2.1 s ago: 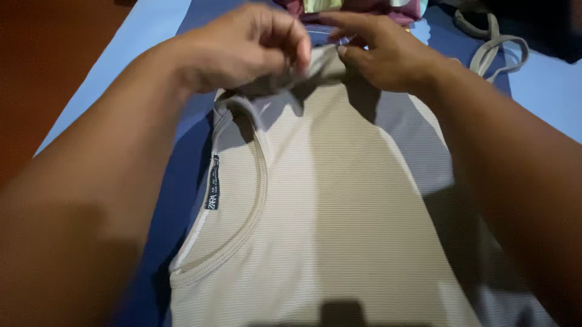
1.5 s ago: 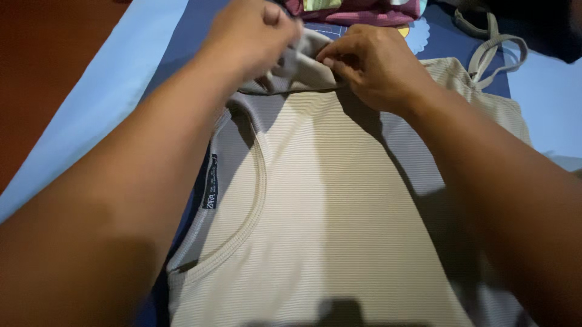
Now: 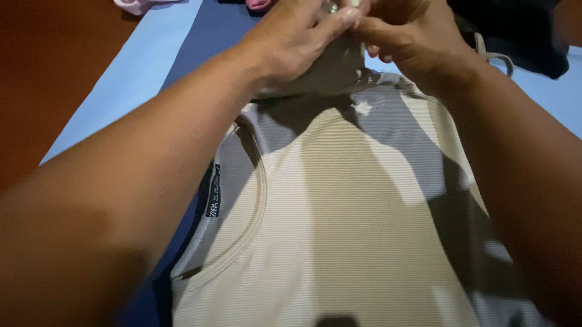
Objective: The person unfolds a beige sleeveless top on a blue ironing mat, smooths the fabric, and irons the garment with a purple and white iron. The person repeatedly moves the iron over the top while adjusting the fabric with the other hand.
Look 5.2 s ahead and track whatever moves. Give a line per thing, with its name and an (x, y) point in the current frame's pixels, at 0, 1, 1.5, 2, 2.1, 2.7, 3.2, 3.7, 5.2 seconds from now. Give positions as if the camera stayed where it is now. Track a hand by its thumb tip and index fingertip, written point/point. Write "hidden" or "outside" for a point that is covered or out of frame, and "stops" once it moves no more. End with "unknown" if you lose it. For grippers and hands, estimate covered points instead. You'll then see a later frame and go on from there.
beige ribbed top: (344, 213) (340, 213) (341, 213) (349, 213) (350, 213) (355, 224) (361, 220) (369, 214) (345, 202)
purple and white iron: outside outside outside outside outside outside outside hidden (404, 157)
left hand: (357, 14)/(350, 22) (332, 72)/(316, 39) (301, 27)/(282, 28) (284, 4)/(278, 9) (285, 9)/(278, 9) (248, 79)/(232, 64) (280, 97)/(266, 63) (262, 161)/(257, 133) (252, 97)/(248, 94)
right hand: (352, 21)/(355, 32) (353, 72)/(347, 62) (353, 46)/(354, 51) (366, 29)/(364, 8) (365, 40)/(363, 2) (375, 141)/(378, 115) (519, 166)/(523, 130) unknown

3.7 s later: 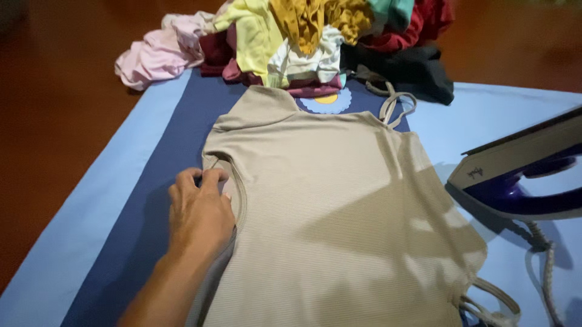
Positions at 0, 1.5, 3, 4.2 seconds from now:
beige ribbed top: (323, 227) (308, 224) (322, 211) (305, 228)
purple and white iron: hidden (318, 176) (376, 133) (306, 169)
left hand: (228, 197)/(222, 175) (216, 148)/(213, 147) (285, 104)/(284, 94) (196, 137)/(194, 128)

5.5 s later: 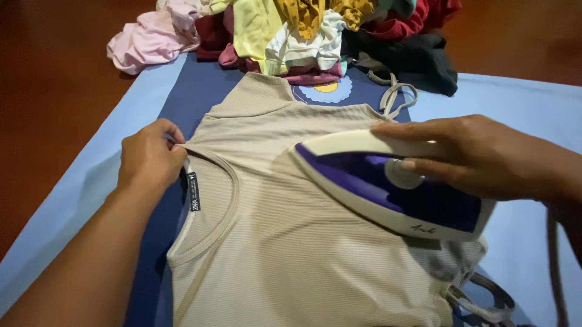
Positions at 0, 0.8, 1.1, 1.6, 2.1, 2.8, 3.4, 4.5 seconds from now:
beige ribbed top: (314, 218) (309, 216) (311, 213) (310, 222) (305, 226) (301, 229) (301, 229) (316, 214)
purple and white iron: (393, 184) (415, 180) (468, 189) (400, 193) (344, 186) (348, 244) (278, 277) (402, 162)
left hand: (181, 154)/(179, 143) (223, 249)/(209, 241) (197, 246)/(180, 256) (182, 236)/(175, 239) (204, 276)/(206, 256) (186, 295)/(172, 241) (132, 261)/(138, 229) (283, 176)/(257, 144)
right hand: (398, 168)/(373, 129) (416, 164)/(400, 125) (479, 173)/(455, 134) (416, 180)/(377, 143) (350, 173)/(312, 136) (380, 228)/(324, 200) (313, 259)/(240, 234) (407, 142)/(393, 102)

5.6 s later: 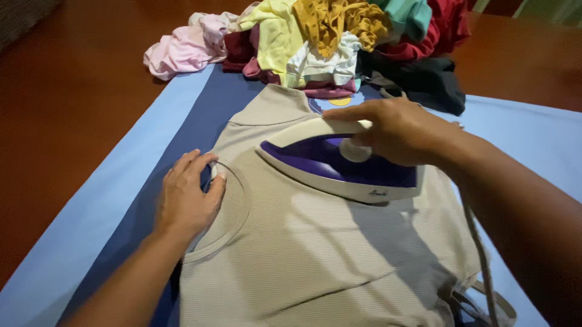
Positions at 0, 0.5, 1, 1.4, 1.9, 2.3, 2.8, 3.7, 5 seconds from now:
purple and white iron: (344, 162) (296, 156) (381, 164) (457, 173) (397, 160) (317, 156) (310, 154) (463, 182) (394, 198)
left hand: (222, 177)/(213, 156) (222, 176)/(212, 162) (221, 177)/(213, 160) (221, 175)/(213, 160) (220, 176)/(213, 162) (218, 178)/(209, 162) (218, 177)/(208, 164) (219, 176)/(212, 161) (222, 240)/(211, 222)
right hand: (347, 143)/(327, 116) (303, 138)/(274, 112) (383, 147)/(368, 116) (472, 155)/(450, 121) (398, 146)/(386, 117) (321, 139)/(299, 112) (313, 136)/(288, 104) (485, 167)/(458, 132) (399, 182)/(376, 151)

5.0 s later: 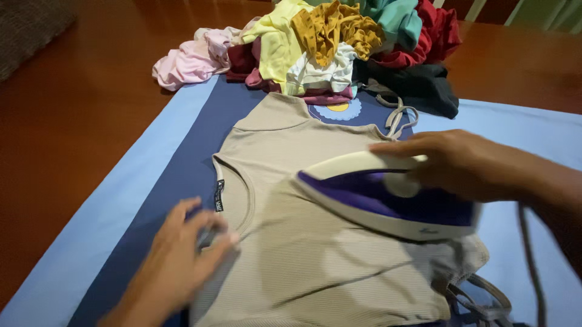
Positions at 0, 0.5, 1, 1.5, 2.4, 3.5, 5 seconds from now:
purple and white iron: (393, 195) (467, 206) (397, 221) (307, 243) (399, 186) (422, 271) (284, 289)
left hand: (229, 241)/(218, 224) (197, 252)/(189, 263) (201, 267)/(193, 245) (197, 278)/(164, 247) (407, 323)/(406, 315) (262, 270)/(255, 248) (105, 243)/(114, 238)
right hand: (397, 180)/(374, 152) (490, 190)/(457, 162) (420, 202)/(384, 180) (332, 220)/(288, 205) (411, 171)/(378, 142) (464, 258)/(410, 233) (320, 274)/(264, 247)

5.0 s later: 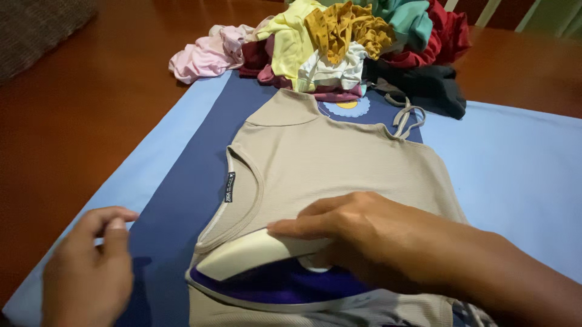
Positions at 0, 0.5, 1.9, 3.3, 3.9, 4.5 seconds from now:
beige ribbed top: (323, 200) (323, 200) (321, 224) stops
purple and white iron: (291, 272) (400, 232) (335, 152) (315, 127) (346, 177) (288, 151)
left hand: (118, 222)/(126, 218) (239, 228)/(245, 216) (233, 132)/(229, 130) (241, 150)/(231, 133) (228, 151)/(240, 131) (207, 146)/(206, 111)
right hand: (327, 260)/(273, 231) (429, 215)/(391, 173) (336, 133)/(323, 103) (314, 104)/(304, 81) (348, 159)/(332, 126) (291, 131)/(274, 102)

